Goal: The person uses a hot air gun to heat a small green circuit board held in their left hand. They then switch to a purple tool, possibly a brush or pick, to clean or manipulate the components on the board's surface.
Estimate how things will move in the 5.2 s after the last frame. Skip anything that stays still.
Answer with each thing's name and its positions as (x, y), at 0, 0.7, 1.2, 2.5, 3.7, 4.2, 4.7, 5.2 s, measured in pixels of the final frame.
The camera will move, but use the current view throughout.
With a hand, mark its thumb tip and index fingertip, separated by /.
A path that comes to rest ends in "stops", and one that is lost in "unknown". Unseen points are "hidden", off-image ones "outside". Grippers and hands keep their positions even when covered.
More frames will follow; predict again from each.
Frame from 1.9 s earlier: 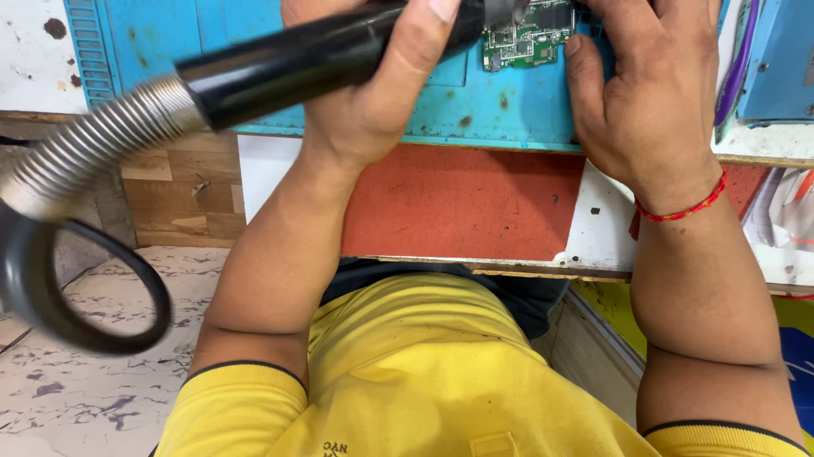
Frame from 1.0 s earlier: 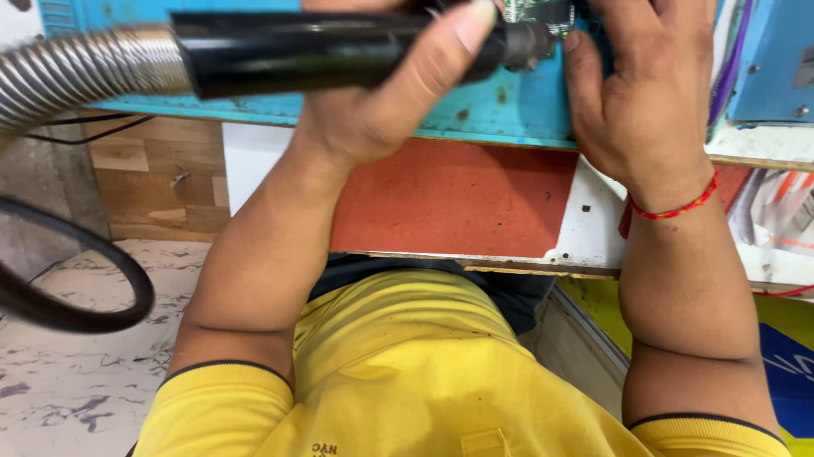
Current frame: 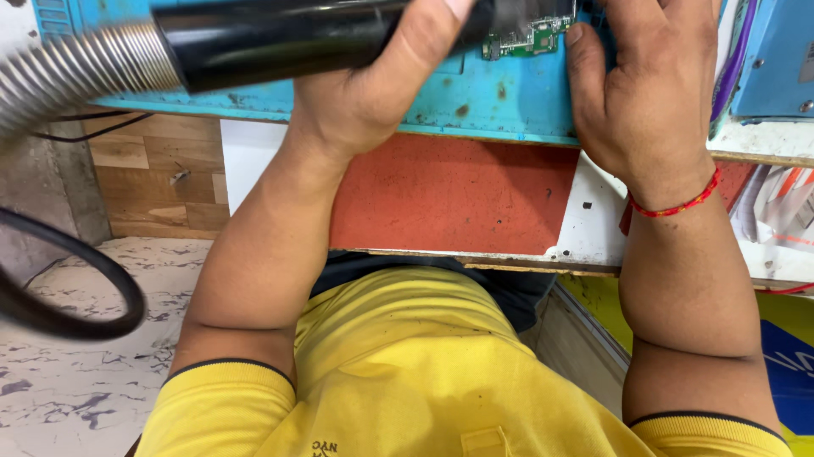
black hot air gun with hose: (318, 33) (330, 54) (318, 25) (339, 41) (330, 58) (349, 69) (315, 43) (339, 56)
left hand: outside/(469, 17) (461, 3)/(455, 32) outside/(452, 0) (476, 4)/(465, 26) outside/(453, 6) outside/(443, 24) outside/(430, 25) outside/(445, 6)

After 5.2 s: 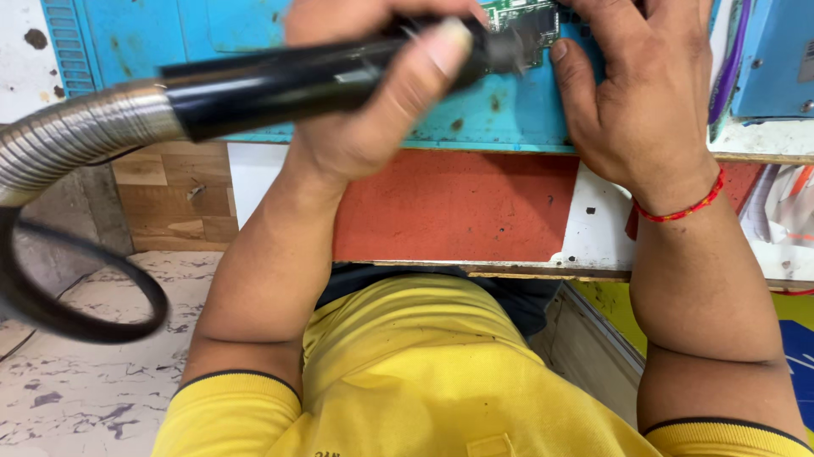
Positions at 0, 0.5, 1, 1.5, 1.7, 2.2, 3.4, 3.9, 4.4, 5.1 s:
black hot air gun with hose: (324, 79) (331, 83) (309, 68) (326, 85) (308, 76) (311, 77) (320, 76) (330, 87) (321, 76) (324, 70)
left hand: (443, 8)/(427, 24) (458, 26)/(438, 33) (453, 32)/(432, 42) (448, 27)/(434, 31) (424, 7)/(417, 36) (445, 22)/(432, 51) (443, 24)/(433, 51) (443, 31)/(436, 40) (436, 16)/(430, 38) (444, 18)/(441, 28)

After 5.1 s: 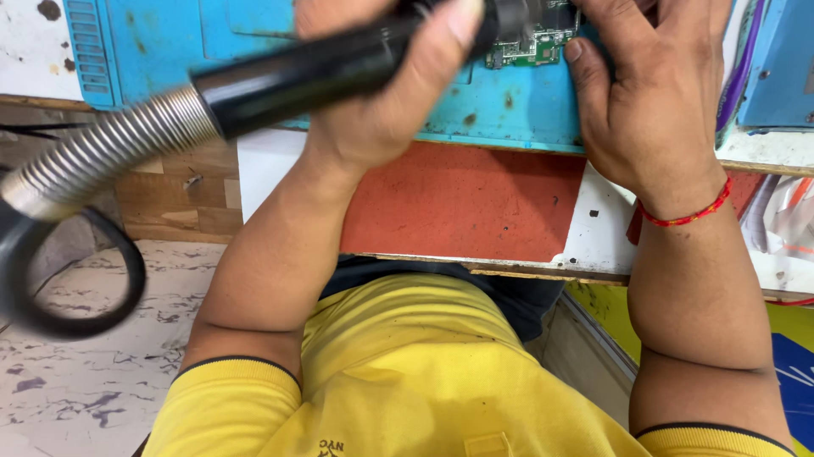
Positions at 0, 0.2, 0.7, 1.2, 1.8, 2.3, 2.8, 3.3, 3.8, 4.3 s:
black hot air gun with hose: (341, 66) (347, 78) (326, 60) (325, 58) (346, 92) (356, 72) (333, 50) (320, 52) (332, 56) (312, 48)
small green circuit board: (532, 34) (531, 37) (527, 34) (520, 35) (524, 33) (518, 52) (517, 42) stops
left hand: (462, 19)/(456, 28) (471, 25)/(459, 26) (458, 15)/(454, 35) (463, 17)/(455, 19) (455, 12)/(452, 18) (482, 27)/(480, 12) (460, 6)/(454, 18) (447, 15)/(454, 24) (448, 7)/(447, 31) outside/(426, 22)
right hand: (594, 72)/(586, 22) (595, 69)/(590, 21) (589, 64)/(584, 23) (583, 60)/(576, 9) (582, 63)/(578, 8) (574, 65)/(573, 12) (580, 65)/(576, 13) (579, 64)/(576, 19) (576, 63)/(568, 10) (580, 68)/(580, 18)

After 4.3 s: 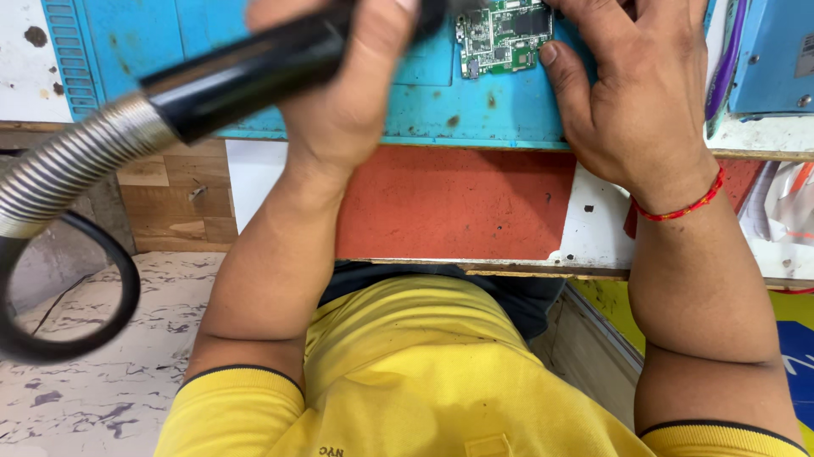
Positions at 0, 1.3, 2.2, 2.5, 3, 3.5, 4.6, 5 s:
black hot air gun with hose: (293, 58) (319, 78) (320, 72) (315, 65) (331, 77) (307, 75) (315, 76) (325, 81)
left hand: outside/(405, 28) (439, 20)/(446, 24) (437, 20)/(439, 16) (451, 24)/(452, 19) (439, 27)/(441, 34) (435, 9)/(424, 26) (440, 13)/(446, 12) (432, 26)/(442, 11)

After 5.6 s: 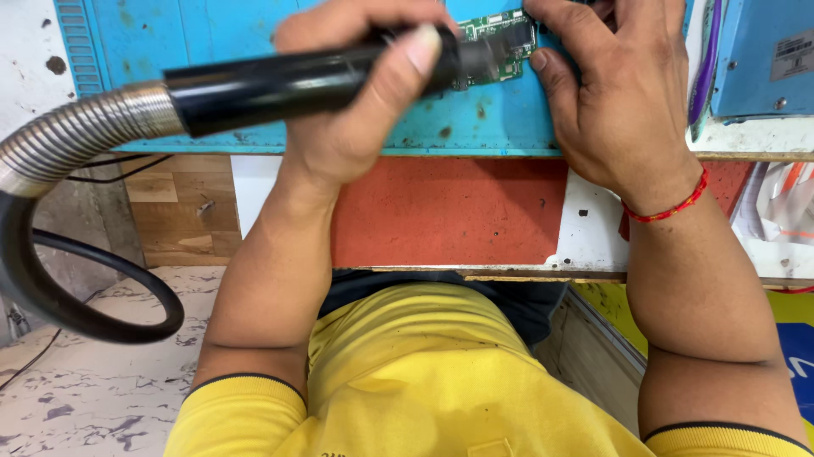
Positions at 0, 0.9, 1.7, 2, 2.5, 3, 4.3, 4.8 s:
black hot air gun with hose: (312, 81) (323, 100) (308, 81) (323, 97) (312, 86) (305, 78) (325, 85) (320, 71)
left hand: (431, 40)/(443, 28) (440, 55)/(441, 29) (429, 39)/(439, 31) (422, 43)/(429, 36) (419, 33)/(430, 24) (413, 23)/(420, 13) (429, 28)/(431, 23) (429, 23)/(426, 25)

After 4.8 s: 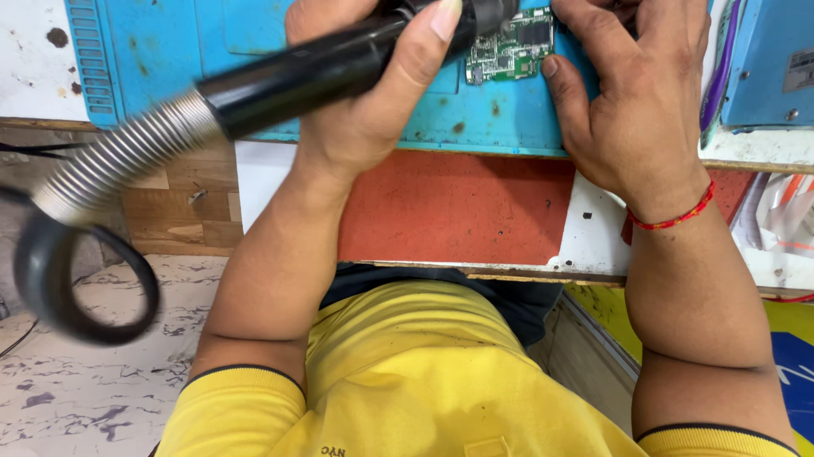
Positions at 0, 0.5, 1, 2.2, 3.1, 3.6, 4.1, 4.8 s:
black hot air gun with hose: (336, 67) (353, 86) (333, 79) (331, 85) (335, 84) (330, 75) (339, 87) (328, 75)
left hand: (451, 24)/(445, 25) (458, 27)/(441, 32) (450, 32)/(446, 35) (455, 48)/(464, 24) (450, 45)/(456, 28) (448, 33)/(455, 9) (456, 52)/(460, 25) (440, 24)/(449, 11)
right hand: (574, 80)/(569, 29) (571, 82)/(570, 31) (569, 80)/(557, 25) (573, 72)/(565, 19) (571, 64)/(565, 13) (573, 68)/(564, 16) stops

